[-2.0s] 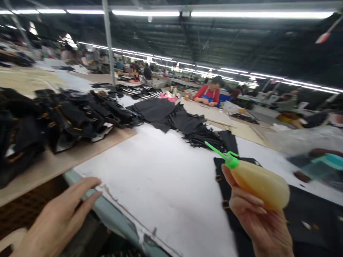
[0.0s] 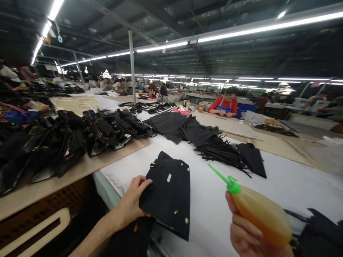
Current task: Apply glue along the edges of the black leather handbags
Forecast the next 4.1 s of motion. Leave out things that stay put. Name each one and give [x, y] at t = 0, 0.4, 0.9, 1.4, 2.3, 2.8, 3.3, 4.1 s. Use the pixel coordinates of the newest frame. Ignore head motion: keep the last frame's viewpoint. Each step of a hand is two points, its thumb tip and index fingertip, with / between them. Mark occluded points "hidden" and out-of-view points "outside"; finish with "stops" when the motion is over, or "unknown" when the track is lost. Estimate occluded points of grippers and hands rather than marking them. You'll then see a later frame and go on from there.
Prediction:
glue squeeze bottle with green nozzle: [260, 213] [256, 207] [252, 201] [301, 188] [253, 155] [209, 133] [193, 122] [195, 122]
black leather handbag with gold buckles: [165, 196] [171, 202] [179, 203] [178, 180] [178, 189] [167, 183] [160, 167] [166, 173]
left hand: [148, 212]/[152, 181] [162, 190]/[159, 186] [171, 184]/[167, 183] [174, 176]/[166, 176] [155, 207]/[153, 204] [150, 211]/[151, 196] [170, 196]/[181, 186] [154, 159]/[153, 147]

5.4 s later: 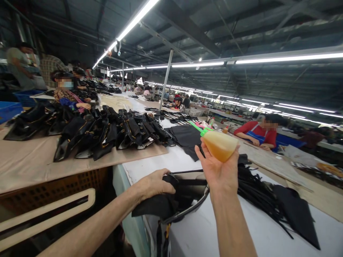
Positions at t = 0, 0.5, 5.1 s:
glue squeeze bottle with green nozzle: [220, 146] [219, 147] outside
black leather handbag with gold buckles: [174, 198] [175, 203] outside
left hand: [175, 193]/[173, 182] [173, 193]/[177, 182] [132, 256]/[138, 256]
right hand: [238, 143]/[220, 137] [237, 143]/[218, 138] outside/[196, 254]

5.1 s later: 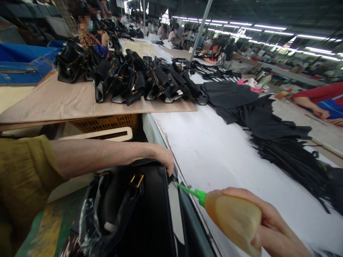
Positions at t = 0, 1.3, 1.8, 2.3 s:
glue squeeze bottle with green nozzle: [232, 218] [230, 207] [237, 218] [248, 244]
black leather handbag with gold buckles: [137, 213] [136, 216] [135, 221] [135, 227]
left hand: [164, 176]/[168, 177] [164, 185]/[168, 184] unknown
right hand: [250, 230]/[226, 194] [246, 210]/[222, 185] [249, 221]/[225, 193] [266, 251]/[238, 210]

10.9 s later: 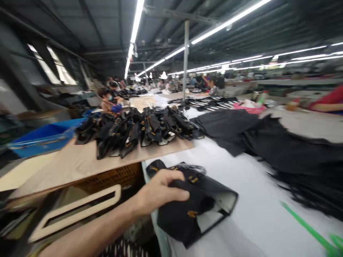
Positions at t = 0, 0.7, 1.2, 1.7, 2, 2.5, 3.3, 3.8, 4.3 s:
glue squeeze bottle with green nozzle: hidden hidden outside [312, 249] [312, 254] outside outside outside outside
black leather handbag with gold buckles: [190, 202] [184, 192] [177, 187] [179, 192] [179, 195] [180, 199] [181, 204] stops
left hand: [193, 200]/[183, 197] [197, 175]/[189, 173] [195, 170]/[190, 169] [194, 174]/[189, 173] [196, 181]/[191, 181] [197, 190]/[193, 191] [196, 198]/[196, 194] [194, 200]/[189, 199] [193, 204]/[188, 203]

